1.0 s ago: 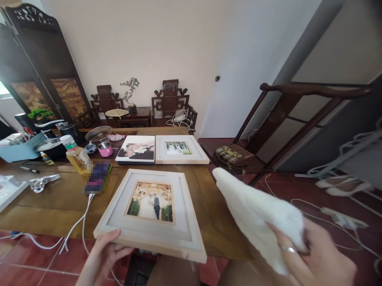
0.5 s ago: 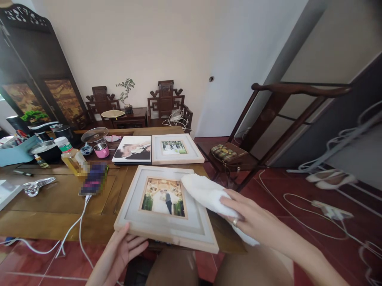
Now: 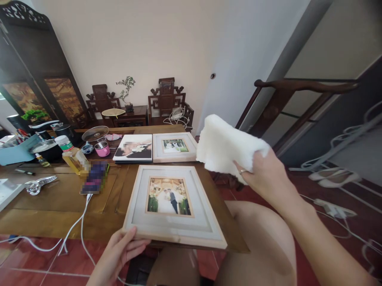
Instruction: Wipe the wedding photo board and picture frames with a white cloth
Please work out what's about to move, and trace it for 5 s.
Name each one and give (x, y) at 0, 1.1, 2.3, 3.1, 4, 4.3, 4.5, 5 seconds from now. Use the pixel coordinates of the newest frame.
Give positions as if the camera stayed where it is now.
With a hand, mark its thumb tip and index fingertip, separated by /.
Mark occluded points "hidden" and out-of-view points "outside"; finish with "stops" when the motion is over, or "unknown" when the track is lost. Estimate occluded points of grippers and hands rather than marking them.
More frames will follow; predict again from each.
white cloth: (228, 148) (194, 166) (203, 193) (192, 175) (190, 165) (207, 214) (194, 217) (188, 167)
left hand: (140, 228)/(138, 231) (142, 195)/(153, 184) (141, 191)/(151, 178) (144, 190)/(152, 178) (142, 192)/(152, 178) stops
right hand: (235, 166)/(234, 159) (206, 179)/(188, 175) (207, 218)/(187, 211) (196, 195)/(178, 189) (193, 183)/(175, 175) (209, 246)/(180, 233) (207, 251)/(174, 240) (192, 185)/(173, 178)

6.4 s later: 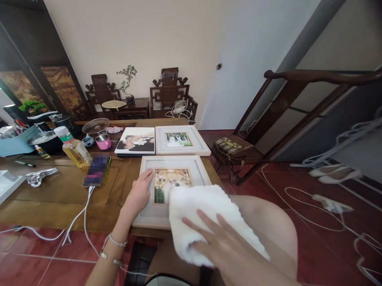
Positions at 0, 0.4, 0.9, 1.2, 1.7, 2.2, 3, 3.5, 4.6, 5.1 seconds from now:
white cloth: (210, 221) (193, 166) (202, 204) (188, 198) (187, 172) (183, 201) (189, 222) (175, 165) (175, 201) (235, 205)
right hand: (218, 259)/(185, 250) (198, 185)/(177, 175) (205, 235)/(178, 223) (204, 225)/(172, 216) (189, 190)/(170, 183) (193, 228)/(165, 220) (195, 255)/(165, 249) (173, 185)/(158, 176) (171, 235)/(153, 221) (241, 237)/(209, 225)

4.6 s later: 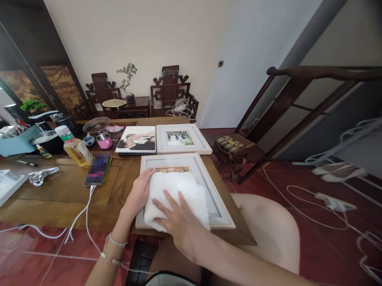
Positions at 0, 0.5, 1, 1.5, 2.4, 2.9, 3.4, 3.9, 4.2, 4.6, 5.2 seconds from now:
white cloth: (176, 200) (237, 204) (195, 200) (206, 131) (213, 171) (213, 176) (218, 191) (205, 170) (202, 166) (213, 222) (196, 164)
right hand: (173, 233)/(154, 220) (243, 235)/(211, 224) (201, 232)/(173, 223) (207, 158)/(192, 153) (220, 188)/(199, 184) (222, 199)/(196, 184) (217, 216)/(196, 201) (207, 189)/(187, 175) (202, 185)/(185, 176) (222, 255)/(188, 235) (200, 183)/(180, 175)

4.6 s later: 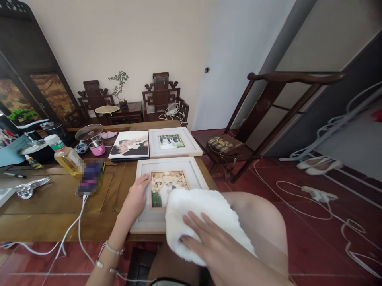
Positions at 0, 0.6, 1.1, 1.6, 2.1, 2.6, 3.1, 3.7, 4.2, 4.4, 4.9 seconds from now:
white cloth: (204, 222) (187, 167) (191, 203) (187, 173) (187, 196) (186, 191) (181, 169) (190, 225) (184, 160) (181, 170) (174, 175)
right hand: (213, 255)/(181, 238) (192, 185)/(172, 179) (201, 229)/(171, 219) (191, 193)/(173, 189) (196, 220)/(169, 209) (188, 217)/(165, 206) (189, 190)/(165, 179) (190, 261)/(168, 253) (186, 179)/(168, 172) (182, 190)/(165, 185) (178, 201)/(156, 189)

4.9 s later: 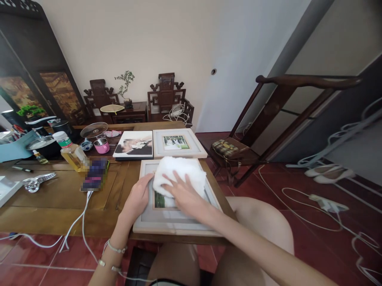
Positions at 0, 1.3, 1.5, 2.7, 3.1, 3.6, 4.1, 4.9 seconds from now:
white cloth: (179, 176) (160, 165) (182, 163) (206, 188) (196, 168) (210, 208) (197, 169) (192, 160)
right hand: (183, 202)/(160, 190) (164, 177)/(150, 173) (186, 175)/(171, 172) (211, 212)/(186, 195) (197, 184)/(180, 173) (220, 235)/(189, 214) (199, 186)/(181, 175) (199, 178)/(179, 167)

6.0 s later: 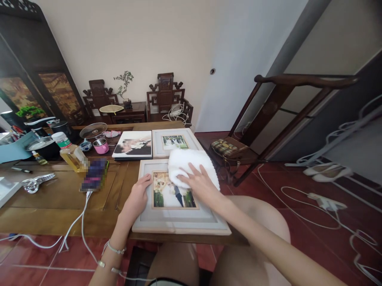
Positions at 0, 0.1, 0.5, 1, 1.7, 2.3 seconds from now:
white cloth: (192, 168) (197, 182) (192, 208) (187, 177) (176, 171) (218, 203)
right hand: (199, 185)/(177, 177) (205, 204)/(179, 192) (211, 238)/(173, 220) (194, 199)/(171, 191) (181, 192)/(159, 182) (231, 230)/(198, 222)

